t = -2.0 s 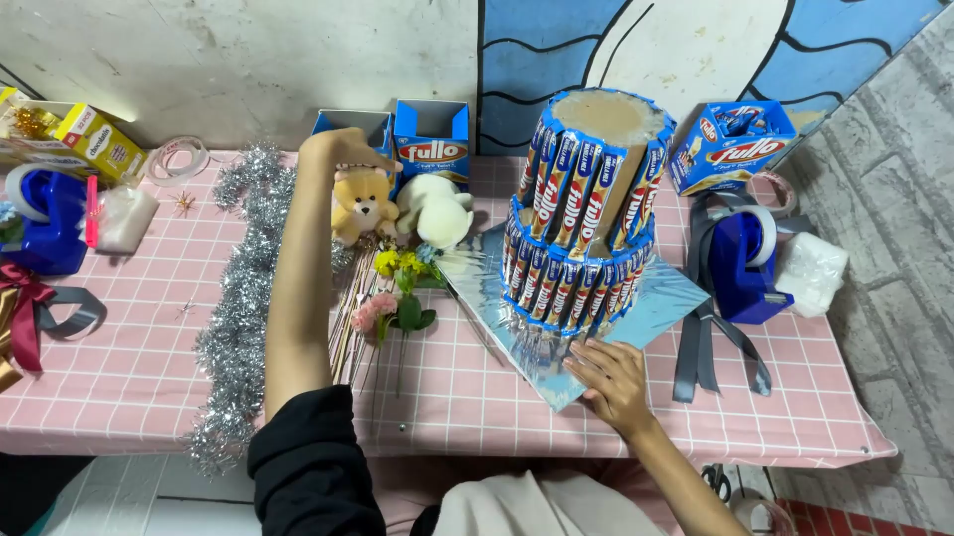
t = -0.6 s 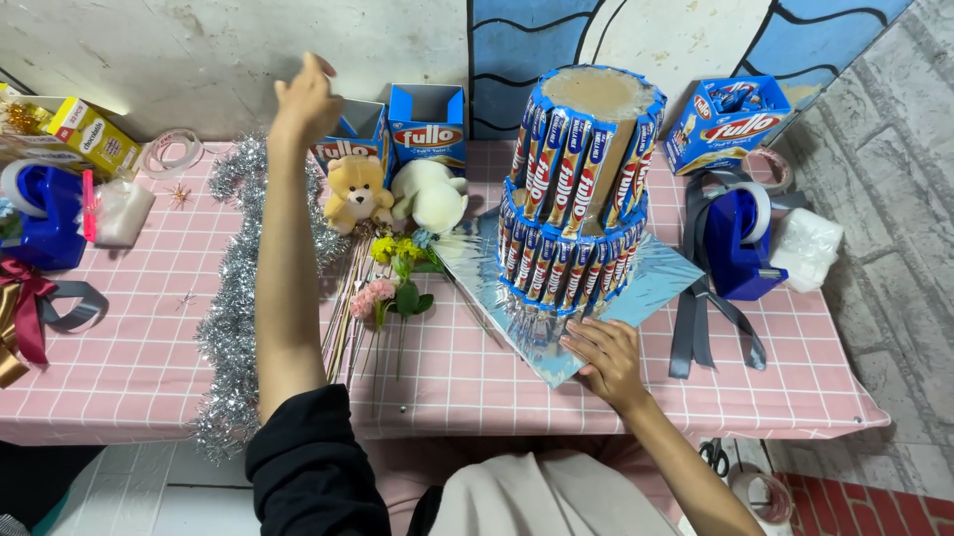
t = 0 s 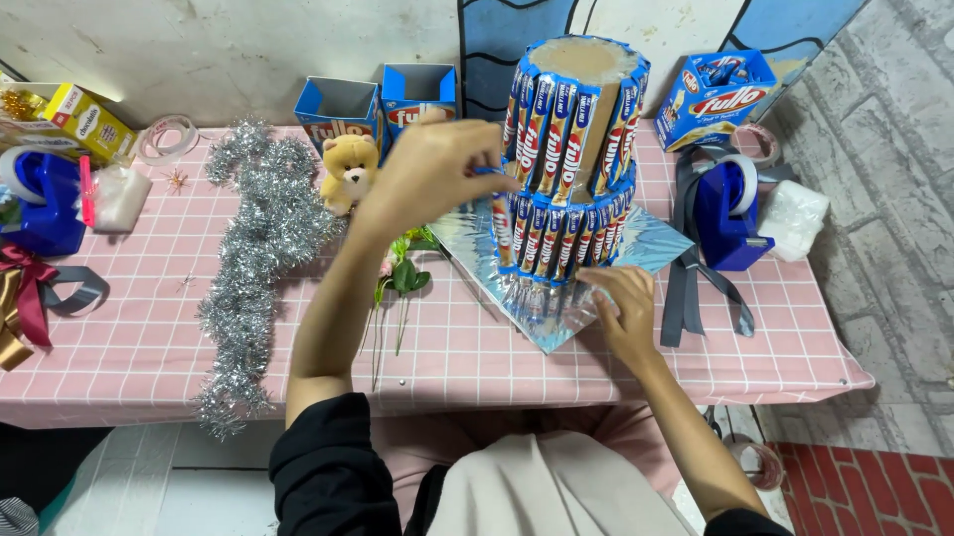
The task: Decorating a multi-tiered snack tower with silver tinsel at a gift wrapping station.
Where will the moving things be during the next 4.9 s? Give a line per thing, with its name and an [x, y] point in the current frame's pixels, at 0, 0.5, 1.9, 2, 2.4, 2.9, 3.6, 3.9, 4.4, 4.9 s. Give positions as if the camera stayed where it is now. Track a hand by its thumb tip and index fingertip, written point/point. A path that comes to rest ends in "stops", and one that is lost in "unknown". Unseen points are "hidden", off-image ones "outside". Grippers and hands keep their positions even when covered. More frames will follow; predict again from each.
wrapped Fullo wafer stick: [502, 213] [615, 219] [585, 131] [593, 132] [581, 131] stops
left hand: [521, 191]/[489, 175] [636, 197]/[611, 173] [583, 180]/[588, 65] [573, 174]/[586, 68] [572, 177]/[579, 80] [577, 183]/[580, 78] [574, 129]/[572, 76] stops
right hand: [595, 291]/[578, 279] [603, 224]/[607, 200] [576, 166]/[589, 157] [582, 163]/[595, 156] [566, 167]/[584, 160] [561, 179]/[584, 158] [562, 174]/[576, 154] [561, 176]/[577, 149] [565, 177]/[580, 143] [560, 178]/[578, 160]

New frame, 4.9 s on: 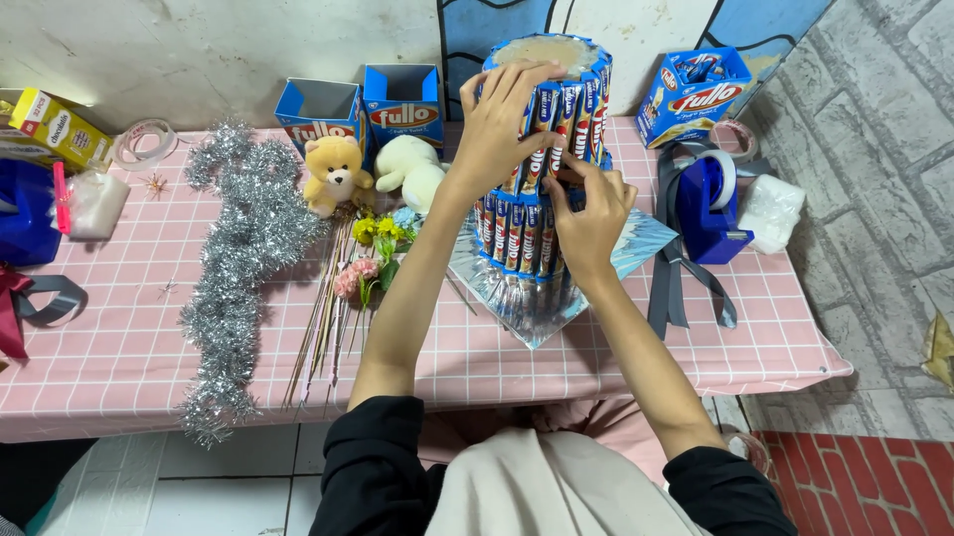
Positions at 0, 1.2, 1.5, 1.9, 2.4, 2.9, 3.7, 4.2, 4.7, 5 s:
left hand: [567, 128]/[558, 74] [566, 127]/[558, 74] [566, 126]/[559, 74] [567, 129]/[559, 76] [565, 129]/[556, 77] [561, 130]/[549, 72] [552, 128]/[529, 56] [555, 133]/[527, 51] [562, 136]/[539, 55] [544, 179]/[554, 79]
right hand: [548, 177]/[564, 158] [742, 221]/[745, 234] [763, 252]/[766, 262] [689, 187]/[692, 186] [574, 86]/[572, 89] [567, 73]/[568, 77] [546, 68]/[549, 68] [552, 69]/[580, 20] [569, 171]/[610, 133] [557, 202]/[567, 166]

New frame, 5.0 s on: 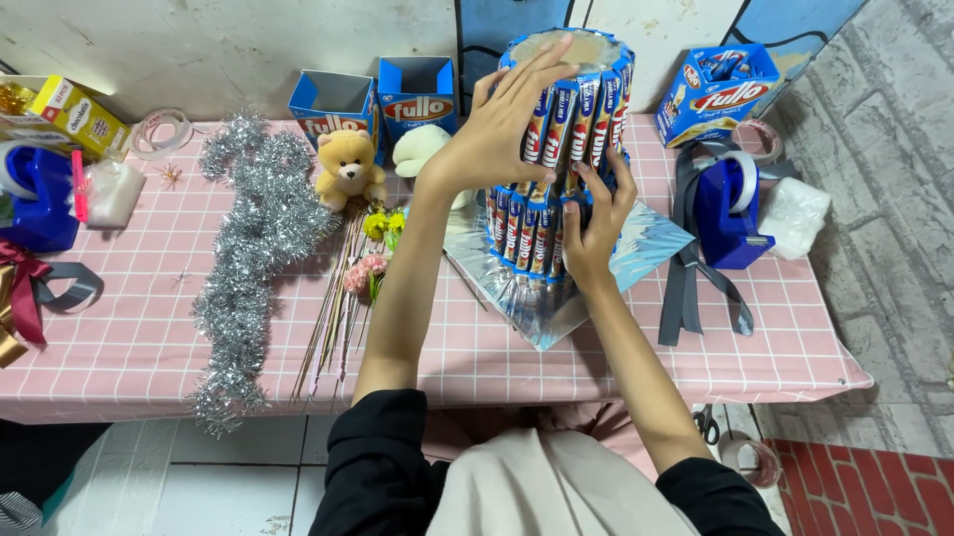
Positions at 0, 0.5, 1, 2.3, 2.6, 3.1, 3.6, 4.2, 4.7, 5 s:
left hand: [560, 177]/[574, 74] [565, 168]/[590, 75] [575, 176]/[579, 72] [572, 174]/[508, 100] [562, 178]/[512, 109] [559, 182]/[529, 115] [554, 170]/[519, 107] [545, 169]/[515, 107] [445, 118]/[436, 62] [341, 87]/[346, 96]
right hand: [572, 201]/[584, 164] [578, 203]/[578, 174] [580, 203]/[588, 176] [578, 204]/[579, 182] [576, 211]/[582, 183] [581, 215]/[580, 187] [574, 208]/[561, 193] [565, 211]/[551, 199] [566, 214]/[544, 194] [565, 210]/[543, 191]

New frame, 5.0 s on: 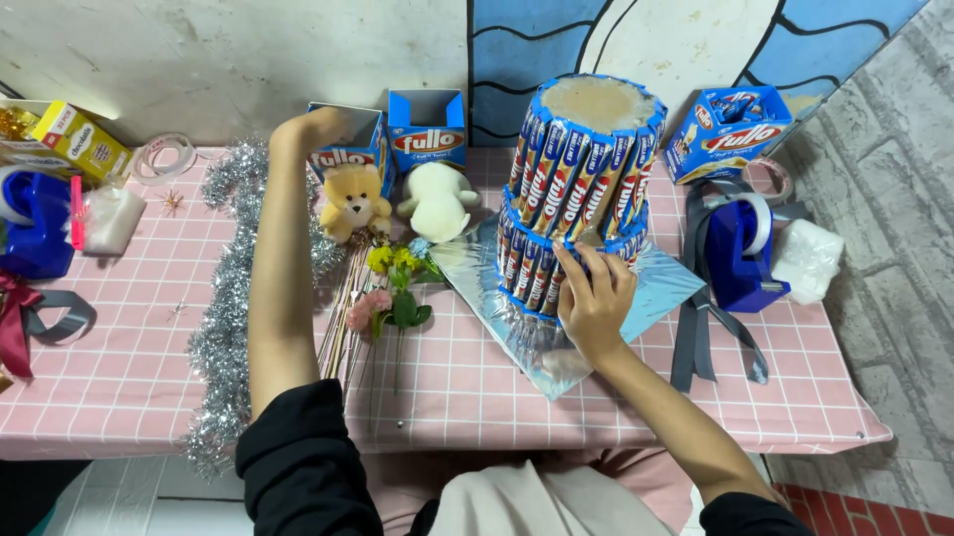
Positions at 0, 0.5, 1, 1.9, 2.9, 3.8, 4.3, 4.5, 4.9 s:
wrapped Fullo wafer stick: hidden hidden hidden [410, 121] [625, 193] [714, 207] [646, 230] [632, 212] [605, 212]
left hand: [347, 126]/[351, 132] [362, 138]/[364, 135] [360, 145]/[356, 141] [373, 122]/[386, 99] [599, 184]/[614, 198] [603, 177]/[604, 123] [585, 207]/[604, 124] stops
right hand: [577, 266]/[555, 246] [569, 267]/[545, 249] [572, 271]/[549, 253] [570, 275]/[553, 255] [570, 279]/[551, 258] [723, 228]/[718, 211] [659, 220]/[683, 192] [640, 207]/[642, 172] [615, 202]/[614, 165]

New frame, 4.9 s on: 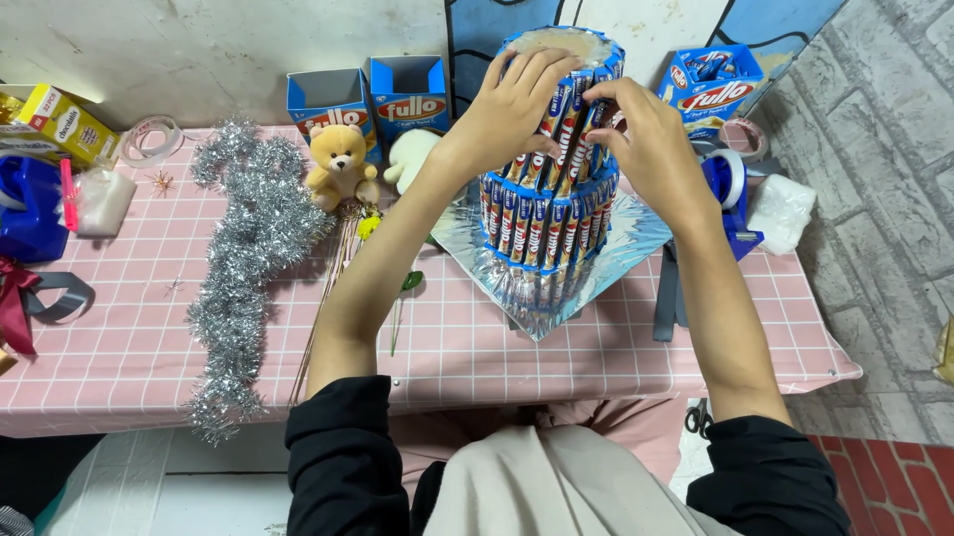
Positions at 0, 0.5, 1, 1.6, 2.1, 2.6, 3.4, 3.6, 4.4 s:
left hand: [565, 152]/[577, 64] [562, 152]/[571, 63] [559, 150]/[566, 61] [570, 153]/[562, 59] [582, 163]/[585, 105] [575, 161]/[595, 111] stops
right hand: [590, 134]/[587, 96] [587, 118]/[603, 71] [575, 94]/[596, 48] [580, 85]/[589, 67] [591, 78]/[600, 69] [643, 100]/[648, 82] [744, 216]/[746, 217] [752, 226]/[752, 232] [673, 160]/[674, 158]

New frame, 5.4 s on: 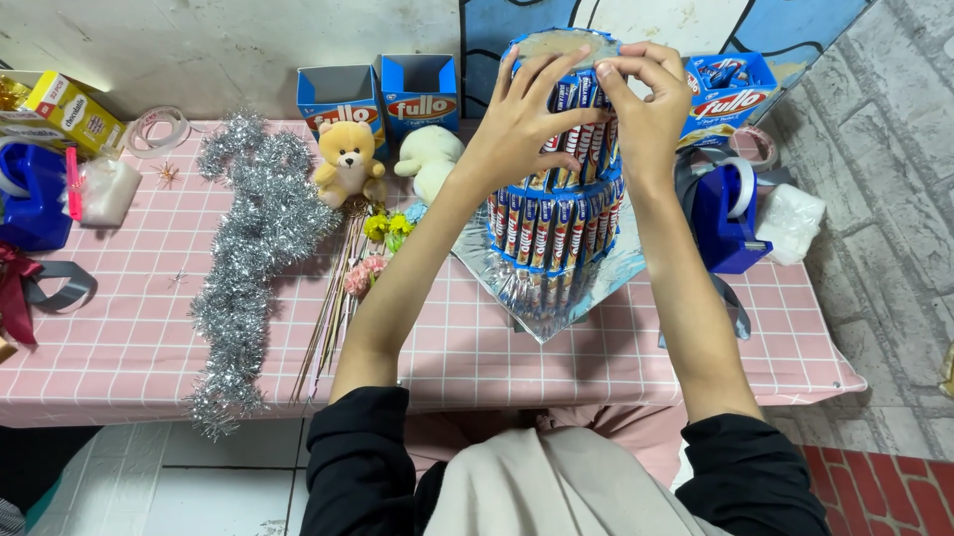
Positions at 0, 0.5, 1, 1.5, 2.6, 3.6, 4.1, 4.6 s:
two-tier snack tower on silver board: [556, 176] [557, 175] [559, 178] [560, 175] [565, 175] [577, 203] [572, 214] [569, 220]
dark green box: hidden hidden hidden hidden hidden [732, 342] [803, 313] [803, 308]
left hand: [582, 170]/[600, 118] [582, 164]/[595, 111] [597, 170]/[575, 76] [567, 165]/[500, 80] [530, 333]/[539, 313] [539, 325]/[560, 320] [536, 336]/[559, 327] [525, 311]/[530, 308]
right hand: [603, 63]/[597, 66] [596, 58]/[633, 7] [614, 78]/[642, 31] [579, 167]/[615, 102] [616, 338]/[623, 307] [745, 387]/[772, 328] [778, 333]/[866, 334] [700, 315]/[774, 316]

